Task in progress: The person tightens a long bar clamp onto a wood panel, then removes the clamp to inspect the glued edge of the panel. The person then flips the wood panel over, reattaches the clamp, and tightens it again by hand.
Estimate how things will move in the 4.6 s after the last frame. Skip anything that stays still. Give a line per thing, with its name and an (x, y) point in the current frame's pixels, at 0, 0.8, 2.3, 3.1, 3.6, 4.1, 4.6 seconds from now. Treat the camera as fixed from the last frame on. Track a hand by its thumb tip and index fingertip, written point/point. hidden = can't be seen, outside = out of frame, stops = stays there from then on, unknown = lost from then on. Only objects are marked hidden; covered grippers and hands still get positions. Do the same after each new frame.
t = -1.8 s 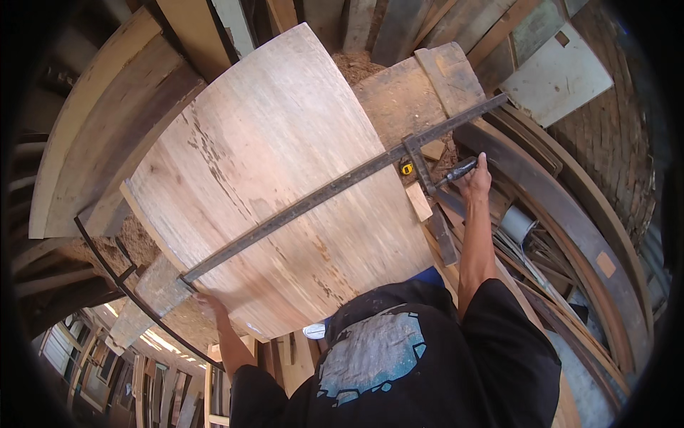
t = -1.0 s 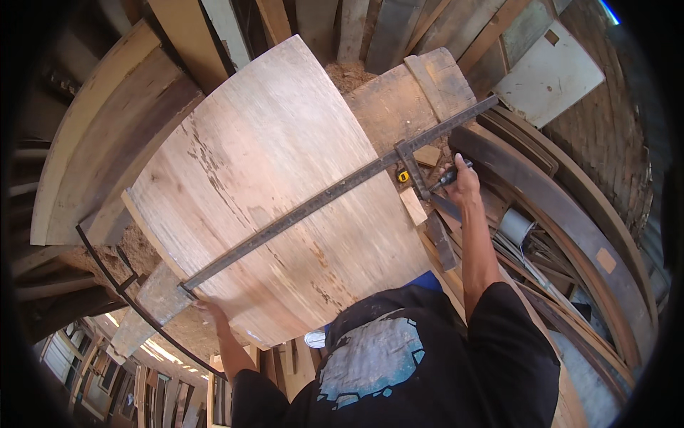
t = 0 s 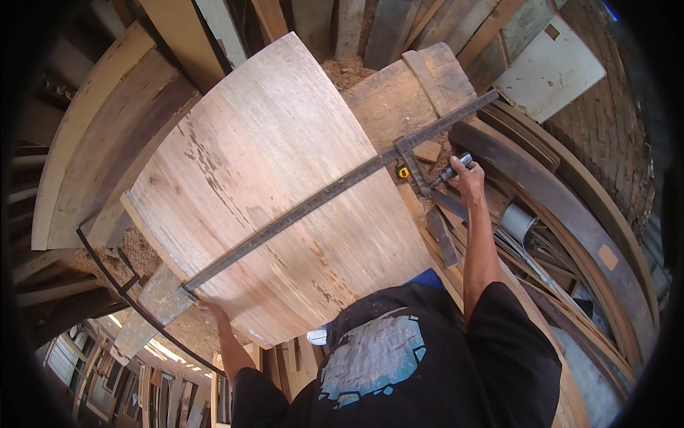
long steel bar clamp: (331, 190) (332, 191) (331, 192) (334, 190) (332, 190) (332, 190) (309, 208)
right hand: (455, 162)/(457, 162) (462, 164)/(461, 160) (397, 165)/(402, 154) (468, 150)/(467, 148) (460, 145)/(453, 151) (470, 152)/(457, 151) (463, 140)/(460, 150)

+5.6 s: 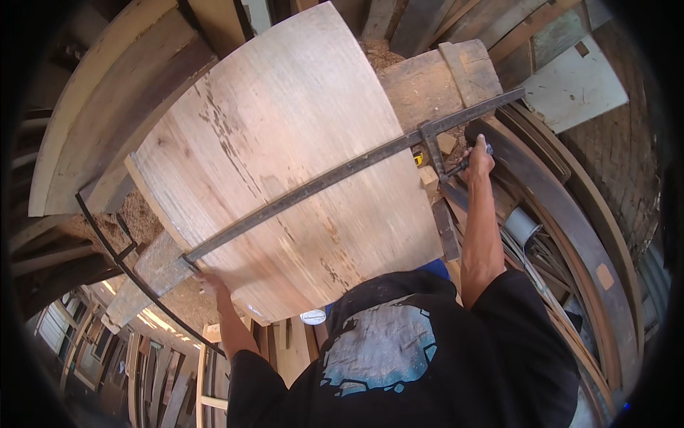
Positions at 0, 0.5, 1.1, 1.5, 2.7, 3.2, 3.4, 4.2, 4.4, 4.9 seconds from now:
wide wood panel: (289, 166) (287, 166) (289, 167) (286, 168) (291, 166) (291, 176) (289, 185) (293, 165) stops
long steel bar clamp: (344, 171) (352, 168) (352, 168) (352, 168) (349, 168) (323, 181) (318, 184) (347, 166) stops
left hand: (202, 270)/(196, 273) (196, 271)/(198, 276) (198, 269)/(204, 276) (200, 272)/(198, 275) (201, 267)/(201, 275) (201, 262)/(210, 266) (202, 267)/(214, 262) (260, 314)/(263, 300) stops
right hand: (481, 135)/(474, 146) (423, 197)/(422, 191) (421, 192)/(429, 192) (459, 176)/(450, 176) (489, 137)/(483, 140) (494, 139)/(483, 133) (493, 133)/(486, 138) (488, 134)/(482, 139) (480, 135)/(474, 140) (420, 191)/(419, 183)

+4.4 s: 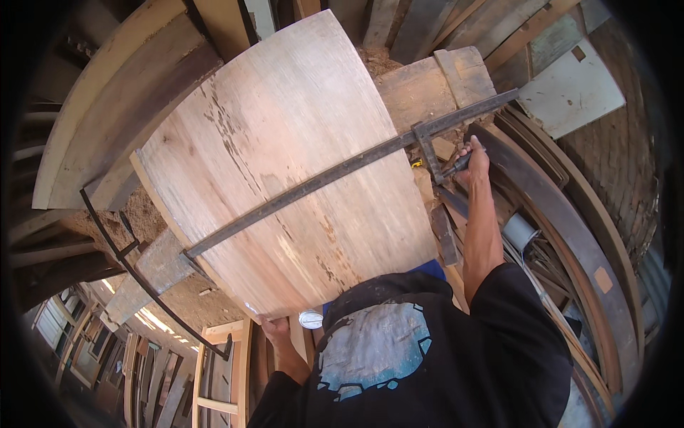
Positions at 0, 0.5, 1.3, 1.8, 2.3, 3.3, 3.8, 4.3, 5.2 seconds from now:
wide wood panel: (287, 171) (288, 172) (286, 176) (287, 188) (293, 179) stops
long steel bar clamp: (343, 169) (340, 171) (340, 171) (319, 187) (337, 182) (338, 177) stops
left hand: (256, 315)/(260, 303) (259, 316)/(262, 303) (262, 318)/(264, 307) (199, 271)/(203, 266) (198, 274)/(200, 274) (200, 270)/(197, 272) (196, 272)/(195, 274) (199, 271)/(196, 273) (200, 267)/(199, 272)
right hand: (474, 138)/(469, 144) (415, 194)/(415, 186) (434, 182)/(432, 186) (493, 137)/(477, 131) (483, 135)/(481, 145) (480, 140)/(476, 146) stops

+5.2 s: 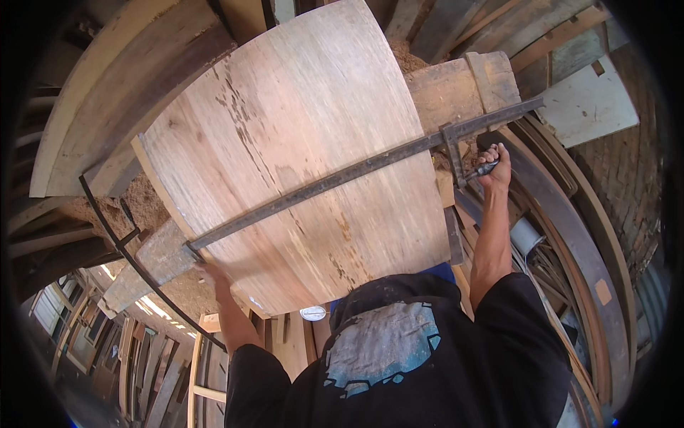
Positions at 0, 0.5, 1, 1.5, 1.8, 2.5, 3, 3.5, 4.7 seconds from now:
wide wood panel: (299, 166) (299, 165) (297, 166) (299, 167) (298, 168) (301, 172) (295, 182) (302, 217) (311, 236)
long steel bar clamp: (355, 170) (350, 172) (351, 170) (347, 173) (345, 174) (309, 194) stops
left hand: (200, 259)/(198, 264) (194, 265)/(196, 265) (198, 264)/(196, 264) (196, 263)/(198, 265) (196, 262)/(199, 266) (246, 273)/(250, 279) (243, 278)/(252, 274) (223, 291)/(228, 285) (237, 310)/(239, 296)
right hand: (503, 144)/(495, 145) (501, 144)/(495, 148) (498, 143)/(493, 146) (504, 145)/(499, 152) (498, 141)/(495, 150) (467, 180)/(451, 183) (437, 196)/(433, 193) (463, 225)/(464, 213) (489, 180)/(485, 167)

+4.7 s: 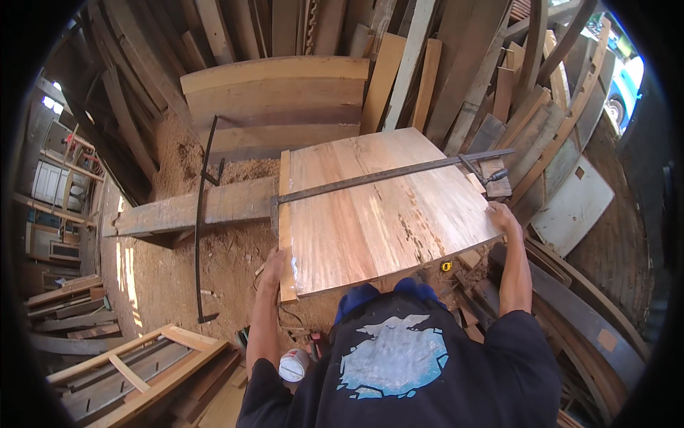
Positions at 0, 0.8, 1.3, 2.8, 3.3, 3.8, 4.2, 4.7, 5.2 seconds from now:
wide wood panel: (379, 203) (379, 202) (362, 211) (377, 200) (375, 196) (370, 215) (357, 206) (375, 198) (370, 216)
long steel bar clamp: (390, 173) (390, 173) (364, 188) (298, 154) (295, 146) (372, 173) (394, 188) stops
left hand: (281, 249)/(287, 246) (310, 262)/(314, 268) (318, 261)/(319, 268) (357, 302)/(358, 300) (354, 301)/(355, 299) (348, 318)/(358, 303) (323, 282)/(318, 281) (320, 286)/(321, 286) (313, 296)/(311, 295)
right hand: (486, 207)/(485, 206) (484, 224)/(491, 221) (370, 190)/(369, 168) (362, 183)/(365, 170) (363, 180)/(365, 168) (365, 190)/(365, 175) (367, 221)/(364, 200) (430, 233)/(437, 218) (492, 190)/(490, 197)

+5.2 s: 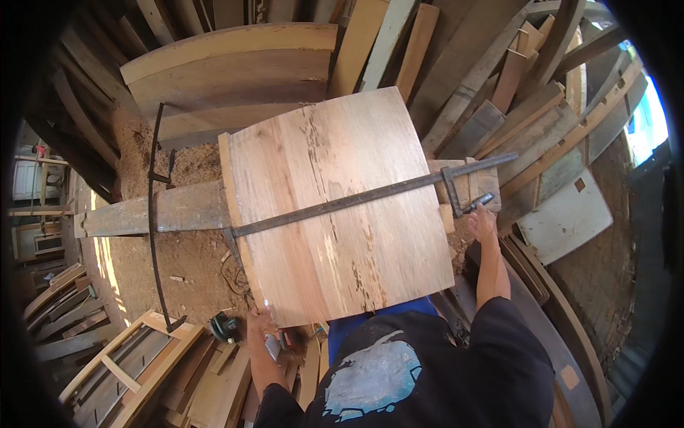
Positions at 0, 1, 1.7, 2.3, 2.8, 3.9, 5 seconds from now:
wide wood panel: (337, 212) (349, 198) (341, 201) (355, 196) (362, 202) (351, 209) (351, 209)
long dark bar clamp: (151, 214) (151, 214) (151, 214) (151, 214) (162, 182) (241, 175) (332, 120)
left hand: (272, 305)/(270, 303) (275, 292)/(272, 294) (260, 283)/(259, 280) (173, 273)/(160, 275) (175, 245)/(174, 246) (212, 288)/(209, 291) (310, 135)/(306, 125)
right hand: (482, 204)/(479, 212) (345, 254)/(365, 235) (362, 255)/(374, 241) (360, 256)/(371, 246) (321, 264)/(326, 261) (245, 192)/(249, 143) (430, 116)/(441, 102)

